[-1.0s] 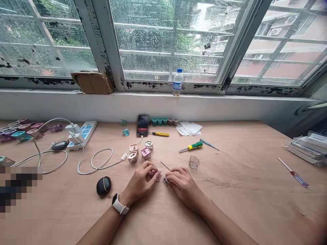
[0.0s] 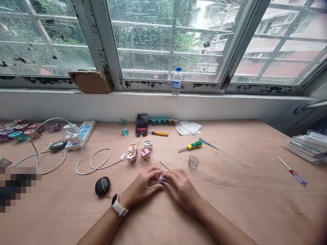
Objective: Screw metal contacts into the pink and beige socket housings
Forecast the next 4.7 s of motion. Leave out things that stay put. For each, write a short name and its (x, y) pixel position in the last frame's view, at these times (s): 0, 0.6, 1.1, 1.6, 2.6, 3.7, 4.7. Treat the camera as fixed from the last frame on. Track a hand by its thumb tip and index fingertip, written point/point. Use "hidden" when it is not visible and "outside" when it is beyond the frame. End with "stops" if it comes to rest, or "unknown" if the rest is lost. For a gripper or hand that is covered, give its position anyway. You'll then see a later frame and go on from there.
pink hexagonal housing cap: (160, 179) (161, 179) (160, 176) (166, 179) (166, 178) (194, 159) (195, 158)
left hand: (162, 185)/(166, 172) (163, 186)/(167, 173) (164, 184)/(163, 172) (165, 187)/(165, 175) (163, 182)/(164, 170) (159, 178)/(163, 172) (159, 178)/(162, 172)
right hand: (167, 182)/(162, 177) (165, 182)/(162, 179) (171, 175)/(170, 167) (165, 179)/(166, 187) (168, 183)/(163, 175) (196, 157)/(195, 154) (194, 158)/(193, 152)

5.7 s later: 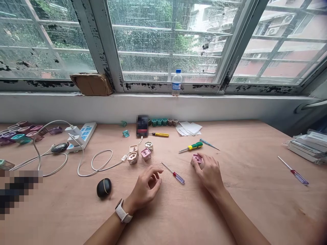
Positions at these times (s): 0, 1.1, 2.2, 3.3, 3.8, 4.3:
pink hexagonal housing cap: (197, 159) (196, 159) (199, 155) (199, 155) (203, 150) (207, 150)
beige-green hexagonal housing: (149, 146) (149, 146) (149, 146) (163, 147) (189, 161) (206, 158)
left hand: (160, 179)/(163, 173) (160, 179)/(163, 173) (148, 163)/(142, 153) (165, 149)/(165, 142) (192, 165)/(191, 155) (210, 167)/(204, 146)
right hand: (194, 158)/(196, 155) (191, 160)/(197, 147) (188, 165)/(188, 164) (190, 163)/(189, 166) (203, 155)/(199, 156) (220, 154)/(213, 151)

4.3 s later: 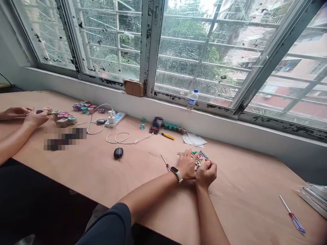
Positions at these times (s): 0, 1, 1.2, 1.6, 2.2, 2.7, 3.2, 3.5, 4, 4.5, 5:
pink hexagonal housing cap: hidden (190, 163) (190, 163) (189, 162) (172, 155) (160, 154) (164, 160) (163, 161) (163, 160) (164, 158) (158, 151)
clear hexagonal cup: hidden (188, 167) (188, 167) (186, 165) (166, 156) (157, 152) (160, 157) (160, 158) (159, 157) (160, 155) (155, 150)
left hand: (199, 171)/(199, 153) (159, 159)/(162, 157) (158, 158)/(161, 157) (159, 159)/(161, 159) (165, 166)/(166, 155) (157, 155)/(162, 147) (161, 164)/(165, 153) (161, 164)/(165, 154) (160, 163)/(164, 154) (162, 160)/(165, 151) (157, 154)/(158, 146)
right hand: (209, 161)/(205, 159) (193, 164)/(194, 168) (192, 165)/(195, 170) (192, 166)/(193, 169) (176, 159)/(177, 163) (168, 160)/(168, 162) (166, 162)/(165, 164) (165, 164)/(164, 165) (165, 164)/(164, 157) (165, 164)/(166, 159) (170, 163)/(169, 159)

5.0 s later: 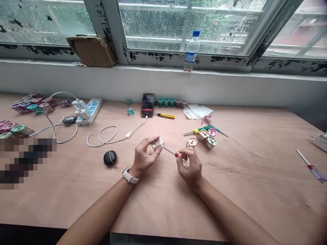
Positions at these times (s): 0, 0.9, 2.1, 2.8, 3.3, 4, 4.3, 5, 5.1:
pink hexagonal housing cap: (161, 142) (157, 169) stops
clear hexagonal cup: (157, 144) (148, 138) (145, 137) stops
left hand: (161, 149)/(160, 138) (151, 140)/(148, 130) (155, 147)/(159, 144) stops
right hand: (181, 155)/(180, 153) (227, 123)/(227, 118) (192, 129)/(191, 127) (201, 122)/(201, 122) (210, 125)/(210, 123) (205, 111)/(206, 110) (206, 111)/(206, 110) (208, 127)/(204, 125) (209, 129)/(203, 127)

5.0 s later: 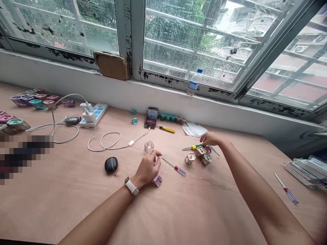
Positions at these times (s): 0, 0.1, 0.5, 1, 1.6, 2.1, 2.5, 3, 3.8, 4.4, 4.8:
green and yellow screwdriver: (196, 147) (196, 147) (197, 147) (209, 134) (208, 133) (209, 133) (203, 136) (206, 132) (198, 139) (182, 147) (189, 141)
left hand: (158, 159)/(162, 158) (158, 159)/(162, 157) (158, 158)/(162, 157) (159, 159)/(162, 158) (159, 158)/(162, 157) (159, 159)/(162, 158) (159, 159)/(162, 158) (159, 159)/(162, 158) (161, 160)/(163, 159) (167, 162)/(166, 163) (166, 163)/(166, 164)
right hand: (205, 145)/(201, 143) (205, 147)/(200, 145) (205, 149)/(202, 145) (213, 133)/(214, 130) (212, 131)/(213, 129) (211, 133)/(211, 131) (207, 132)/(208, 131) (208, 131)/(209, 129) (202, 136)/(203, 134) (190, 144)/(187, 138) (194, 138)/(193, 135)

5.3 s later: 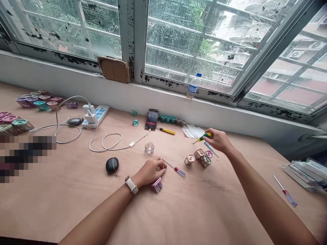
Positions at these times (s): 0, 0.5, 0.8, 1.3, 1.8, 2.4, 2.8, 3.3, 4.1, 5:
green and yellow screwdriver: (202, 138) (200, 136) (201, 137) (198, 141) (191, 144) (211, 144) (207, 148) stops
right hand: (204, 137)/(204, 135) (203, 135)/(204, 134) (203, 135)/(203, 134) (200, 139)/(200, 138) (193, 142)/(194, 140) (215, 144)/(216, 143) (213, 152)/(214, 151) (176, 172)/(175, 173) (174, 171)/(171, 166) (180, 167)/(178, 169)

